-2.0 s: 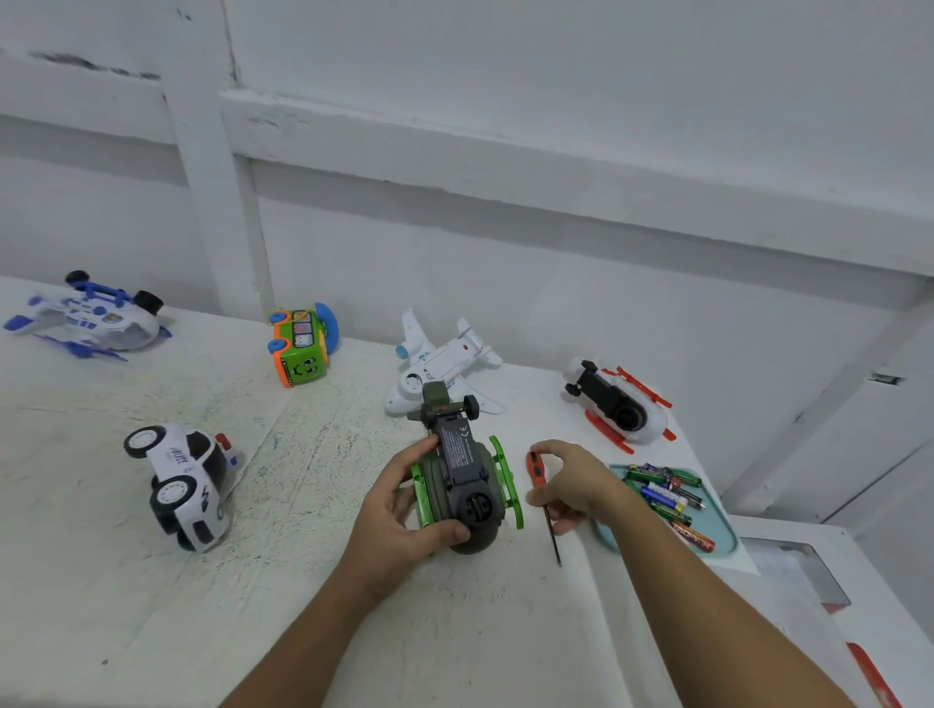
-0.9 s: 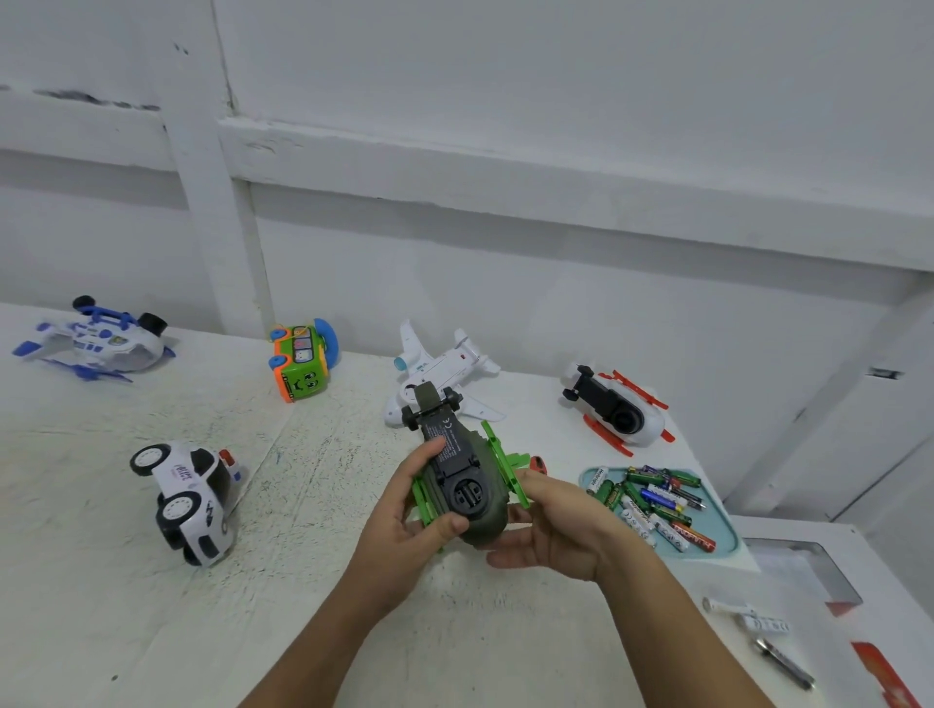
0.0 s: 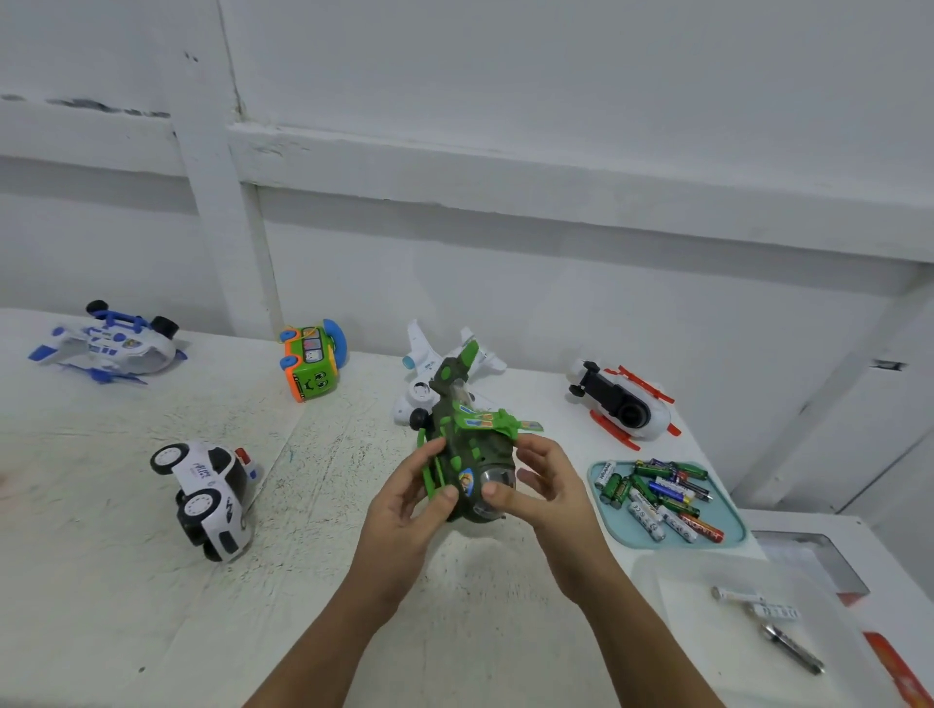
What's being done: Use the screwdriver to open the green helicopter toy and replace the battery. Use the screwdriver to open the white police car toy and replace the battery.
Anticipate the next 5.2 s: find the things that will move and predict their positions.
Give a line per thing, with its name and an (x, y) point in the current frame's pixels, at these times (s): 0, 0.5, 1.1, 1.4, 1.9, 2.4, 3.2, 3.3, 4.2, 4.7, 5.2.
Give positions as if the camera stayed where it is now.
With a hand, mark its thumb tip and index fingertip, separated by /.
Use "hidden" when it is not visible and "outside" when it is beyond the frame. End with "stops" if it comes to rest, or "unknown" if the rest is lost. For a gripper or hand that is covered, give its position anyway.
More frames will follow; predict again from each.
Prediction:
green toy helicopter: (471, 454) (479, 496) (467, 519) (448, 507) (408, 489) (398, 491) stops
white toy police car: (209, 498) (209, 498) (209, 498) (209, 498) (209, 498) (209, 498) (206, 497) (203, 502) (481, 534) (523, 582) (527, 589)
black battery cover: hidden hidden hidden hidden hidden hidden hidden hidden (453, 493) (512, 550) (518, 556)
left hand: (451, 495)/(450, 447) (453, 539)/(455, 485) (454, 553)/(449, 504) (427, 540)/(429, 498) (379, 518)/(381, 475) (337, 533)/(337, 484) (155, 546)/(168, 512) (170, 543)/(166, 511) (456, 543)/(416, 449) (525, 584)/(489, 506) (523, 586)/(504, 516)
right hand: (480, 489)/(506, 436) (475, 552)/(499, 485) (464, 582)/(484, 507) (441, 577)/(462, 502) (382, 542)/(407, 476) (381, 542)/(384, 492) (185, 544)/(195, 496) (198, 536)/(194, 498) (507, 607)/(502, 553) (567, 624)/(555, 577) (558, 504)/(554, 468)

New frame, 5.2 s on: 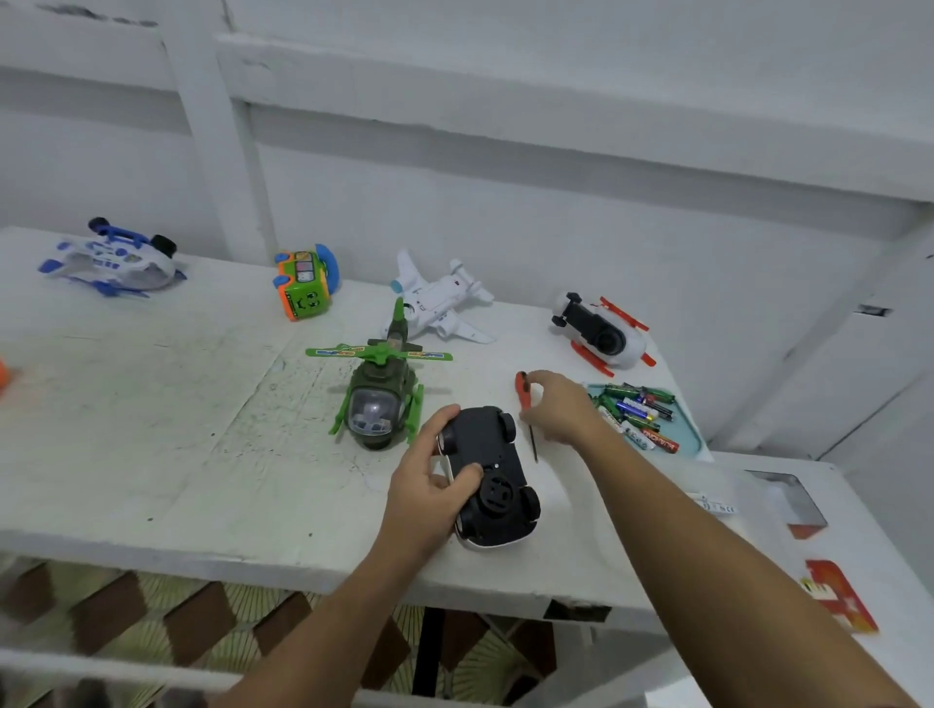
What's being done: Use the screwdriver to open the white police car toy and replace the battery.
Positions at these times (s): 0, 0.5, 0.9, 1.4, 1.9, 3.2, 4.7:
red-handled screwdriver: (527, 410) (543, 370) (558, 405) (565, 411) (562, 415) (527, 441) (535, 438)
right hand: (525, 411)/(526, 382) (542, 379)/(568, 319) (548, 405)/(599, 349) (559, 411)/(608, 357) (554, 412)/(608, 361) (545, 406)/(535, 387) (551, 413)/(535, 374)

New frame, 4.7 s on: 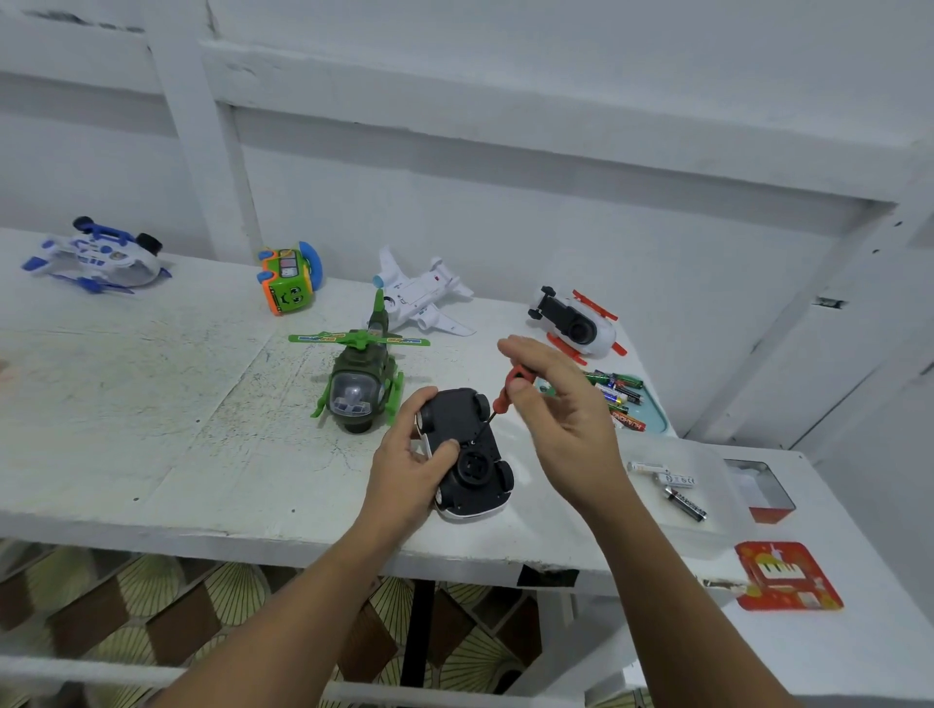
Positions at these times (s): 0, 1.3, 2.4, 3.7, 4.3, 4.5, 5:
red-handled screwdriver: (501, 404) (540, 399) (542, 390) (573, 331) (703, 342) (712, 345) (744, 386)
white toy police car: (464, 454) (454, 436) (463, 436) (505, 420) (640, 412) (653, 424) (653, 432)
black battery cover: (455, 418) (435, 399) (486, 372) hidden (491, 417) stops
red-orange AA battery: hidden hidden (417, 380) (478, 353) (709, 351) (736, 371) (750, 413)
gold and black AA battery: hidden hidden (453, 393) (504, 378) (653, 367) (668, 382) (669, 390)
red-orange AA battery: hidden hidden (432, 407) (482, 387) (619, 376) (634, 389) (637, 399)
left hand: (457, 440)/(444, 390) (439, 423)/(406, 369) (456, 425)/(426, 374) (493, 409)/(479, 352) (628, 402)/(620, 337) (638, 416)/(641, 352) (642, 428)/(651, 364)
right hand: (514, 381)/(498, 343) (520, 407)/(575, 351) (511, 388)/(535, 337) (552, 336)/(611, 280) (683, 334)/(747, 302) (693, 342)/(759, 302) (727, 391)/(770, 333)

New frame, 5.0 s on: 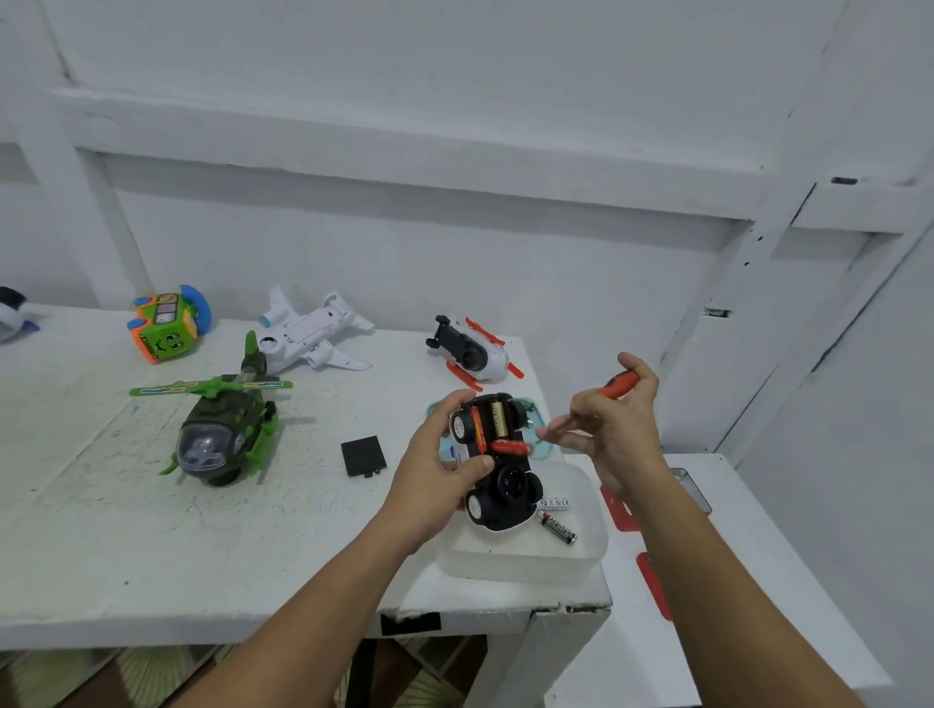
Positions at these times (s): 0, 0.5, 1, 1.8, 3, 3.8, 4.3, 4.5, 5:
red-handled screwdriver: (590, 406) (585, 435) (603, 440) (582, 406) (564, 440) (605, 451) (497, 405) (436, 389) (370, 426)
white toy police car: (495, 461) (498, 463) (498, 465) (501, 471) (502, 462) (495, 458) (385, 426) (353, 439) (333, 473)
red-orange AA battery: (511, 447) (558, 529) stops
gold and black AA battery: (499, 419) (499, 419) (507, 425) (513, 434) (538, 515) stops
red-orange AA battery: (479, 429) (480, 430) (484, 434) (492, 438) (482, 429) (524, 508) (553, 563) stops
left hand: (490, 458)/(486, 394) (491, 455)/(481, 390) (503, 471)/(489, 396) (500, 477)/(494, 402) (497, 475)/(480, 395) (494, 466)/(484, 389) (370, 429)/(340, 366) (337, 439)/(311, 373) (315, 469)/(304, 405)
right hand: (574, 412)/(609, 353) (560, 444)/(621, 388) (581, 447)/(645, 405) (555, 411)/(622, 362) (539, 441)/(596, 399) (588, 441)/(649, 402) (489, 403)/(525, 363) (442, 395)/(464, 350) (386, 451)/(392, 403)

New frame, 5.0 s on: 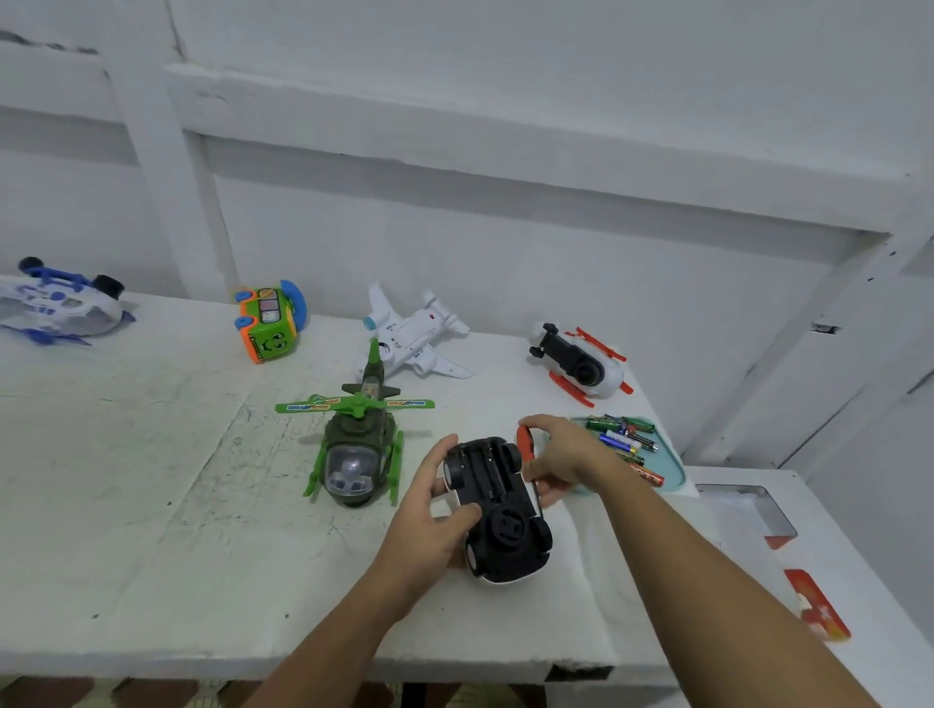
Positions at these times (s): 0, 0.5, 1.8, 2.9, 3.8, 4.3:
red-handled screwdriver: (528, 457) (572, 510) stops
white toy police car: (496, 508) (503, 480) (539, 457) (554, 437) (563, 439) (561, 434)
red AA battery with white lettering: (645, 473) hidden (525, 429) (536, 411) (548, 410) (545, 410)
green AA battery: hidden hidden hidden (604, 422) (544, 402) (542, 404)
left hand: (475, 502)/(460, 431) (485, 476)/(466, 410) (533, 474)/(506, 391) (543, 448)/(514, 380) (554, 447)/(529, 374) (551, 444)/(523, 378)
right hand: (525, 477)/(518, 421) (578, 448)/(566, 419) (527, 434)/(506, 413) (620, 422)/(608, 417) (542, 406)/(527, 372) (557, 409)/(537, 396)

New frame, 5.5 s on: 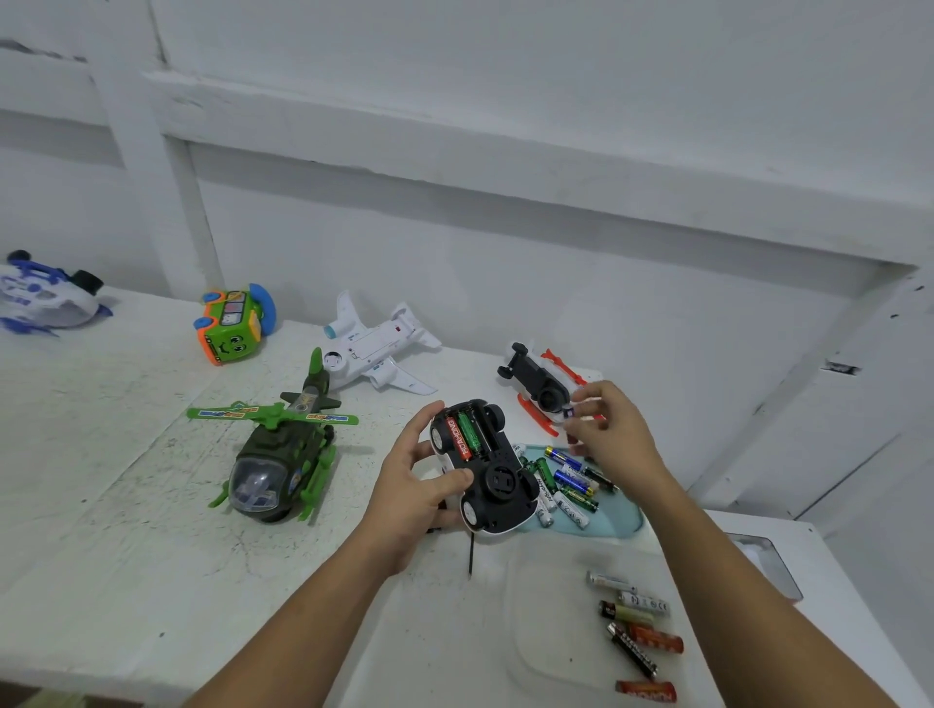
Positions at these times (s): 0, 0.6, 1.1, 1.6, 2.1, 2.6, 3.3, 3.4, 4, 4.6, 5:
red-handled screwdriver: (471, 543) (471, 543) (471, 543) (471, 543) (471, 543) (471, 543) (471, 543) (471, 543) (471, 543) (471, 543) (428, 534)
white toy police car: (483, 467) (462, 480) (448, 486) (399, 522) (342, 588) (341, 591) (362, 566) (365, 563) (368, 554) (383, 545) (381, 547)
black battery cover: (405, 493) (405, 493) (405, 493) (408, 501) (410, 509) (399, 494) (360, 519) (363, 517) (363, 509) stops
red AA battery with white lettering: (458, 439) (439, 447) (423, 453) (367, 490) (307, 555) (304, 560) (346, 549) (349, 546) hidden hidden hidden
green AA battery: (470, 434) (450, 441) (435, 447) (379, 482) (320, 544) (319, 548) hidden hidden hidden hidden hidden
blue-purple AA battery: (584, 413) (464, 432) (451, 440) (393, 476) (334, 538) (332, 542) hidden hidden hidden hidden hidden
left hand: (474, 479)/(453, 402) (454, 491)/(433, 408) (434, 497)/(416, 415) (384, 527)/(359, 447) (326, 593)/(293, 506) (327, 602)/(291, 509) (364, 589)/(327, 492) (367, 586)/(332, 490) (367, 576)/(339, 483) (374, 558)/(345, 474) (374, 556)/(339, 474)
right hand: (569, 422)/(570, 403) (468, 431)/(462, 416) (460, 446)/(446, 426) (441, 484)/(423, 471) (417, 523)/(410, 501) (402, 516)/(403, 480) (370, 555)/(357, 506) (367, 553)/(357, 503) (386, 525)/(358, 493) (455, 486)/(441, 469) (470, 493)/(459, 451)

